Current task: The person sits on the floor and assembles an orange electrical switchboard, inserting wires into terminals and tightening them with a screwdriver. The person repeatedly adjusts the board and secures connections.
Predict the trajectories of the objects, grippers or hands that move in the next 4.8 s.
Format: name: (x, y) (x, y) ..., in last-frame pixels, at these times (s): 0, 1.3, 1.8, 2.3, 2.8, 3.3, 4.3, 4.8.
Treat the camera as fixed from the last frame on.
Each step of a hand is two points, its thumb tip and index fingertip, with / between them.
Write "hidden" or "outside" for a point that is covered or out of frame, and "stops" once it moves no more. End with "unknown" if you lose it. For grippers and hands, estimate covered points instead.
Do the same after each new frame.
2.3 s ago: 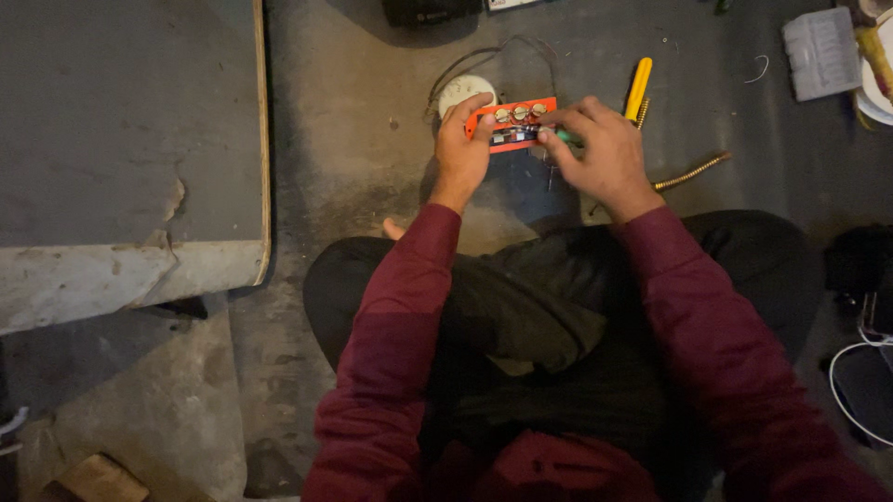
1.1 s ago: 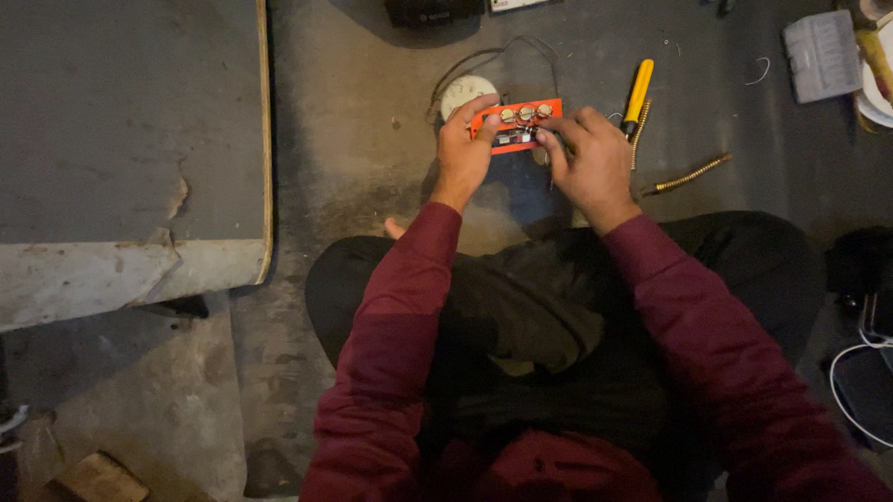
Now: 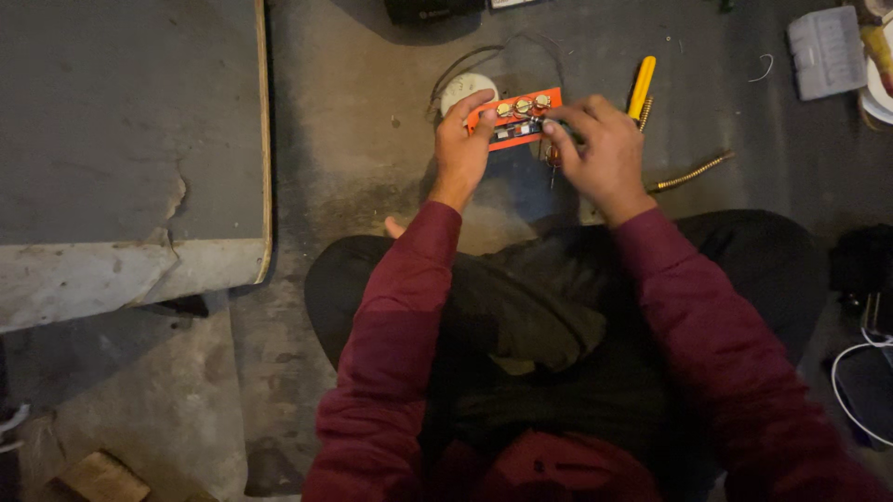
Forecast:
orange control board with knobs: (516, 120) (527, 119) (538, 116) (540, 112) (540, 118) (535, 125) (441, 101) (538, 127)
green-handled screwdriver: hidden (603, 102) (621, 96) (622, 89) (618, 96) (607, 108) (586, 141) hidden
left hand: (490, 111)/(490, 92) (502, 118)/(504, 89) (510, 137)/(525, 117) (522, 156)/(522, 93) (518, 147)/(517, 92) (530, 169)/(531, 99) (441, 140)/(428, 76) (518, 158)/(537, 78)
right hand: (547, 126)/(551, 116) (584, 95)/(583, 111) (586, 107)/(595, 102) (590, 103)/(598, 93) (587, 107)/(594, 98) (578, 119)/(584, 113) (579, 150)/(591, 145) (549, 151)/(552, 86)

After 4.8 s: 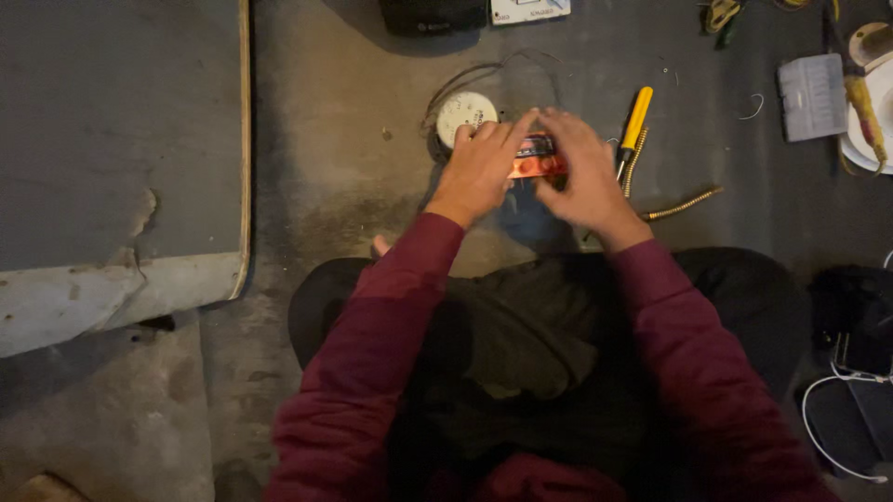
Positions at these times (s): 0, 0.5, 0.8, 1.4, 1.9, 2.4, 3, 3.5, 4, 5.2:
orange control board with knobs: (532, 155) (534, 166) (532, 154) (539, 141) (531, 146) (534, 145) (536, 133) (536, 134) (536, 150) (545, 127)
left hand: (509, 183)/(533, 107) (519, 177)/(557, 114) (512, 177)/(523, 88) (496, 154)/(467, 81) (488, 150)/(467, 80) (491, 154)/(470, 84) (507, 136)/(520, 82) (514, 128)/(513, 91) (511, 160)/(542, 104) (531, 152)/(531, 125)
right hand: (541, 180)/(547, 116) (533, 200)/(540, 134) (543, 183)/(550, 127) (537, 178)/(561, 123) (535, 182)/(552, 126) (534, 180)/(555, 131) (528, 169)/(559, 120) (531, 172)/(558, 118) (538, 179)/(552, 127) (555, 145)/(570, 127)

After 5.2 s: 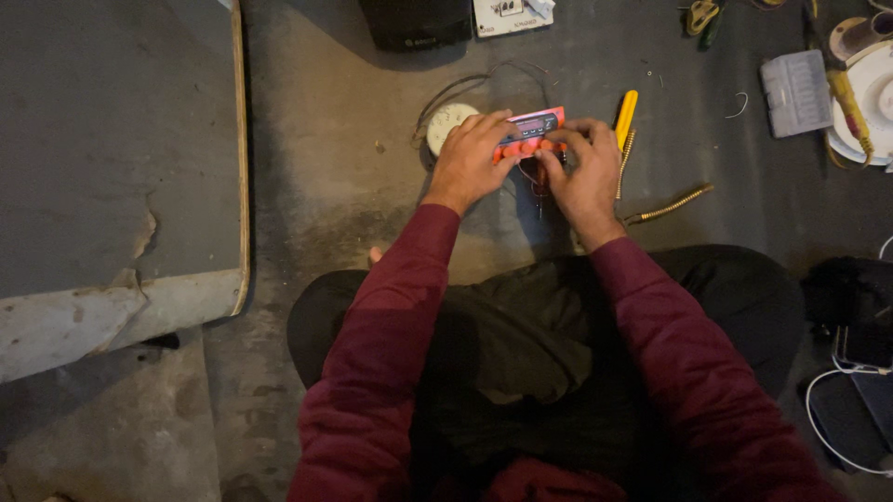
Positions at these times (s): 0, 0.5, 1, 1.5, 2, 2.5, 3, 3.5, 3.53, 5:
left hand: (516, 161)/(515, 134) (516, 160)/(511, 114) (514, 162)/(513, 117) (518, 163)/(514, 116) (518, 162)/(514, 118) (519, 167)/(514, 119) (524, 167)/(521, 119) (522, 167)/(521, 117) (522, 169)/(521, 116) (516, 170)/(528, 112)
right hand: (539, 152)/(552, 135) (542, 155)/(546, 137) (538, 156)/(551, 140) (546, 153)/(547, 137) (539, 158)/(555, 143) (542, 155)/(541, 136) (535, 164)/(535, 141) (531, 164)/(542, 147) (532, 164)/(542, 146) (525, 168)/(529, 153)

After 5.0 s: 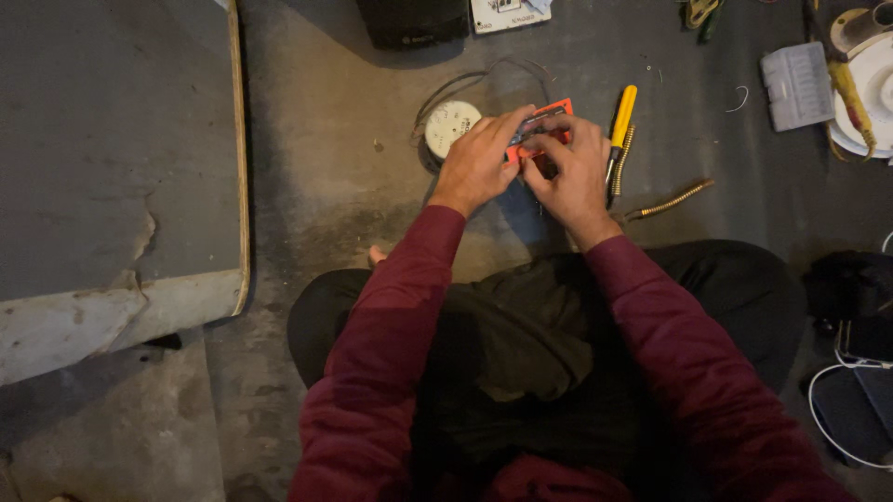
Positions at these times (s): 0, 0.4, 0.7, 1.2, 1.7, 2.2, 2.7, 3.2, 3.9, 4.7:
right hand: (525, 164)/(529, 149) (524, 161)/(538, 151) (524, 163)/(542, 155) (525, 168)/(529, 151) (523, 164)/(537, 150) (521, 166)/(532, 147) (527, 164)/(522, 148) (523, 159)/(533, 137) (532, 154)/(545, 137) (538, 154)/(542, 135)

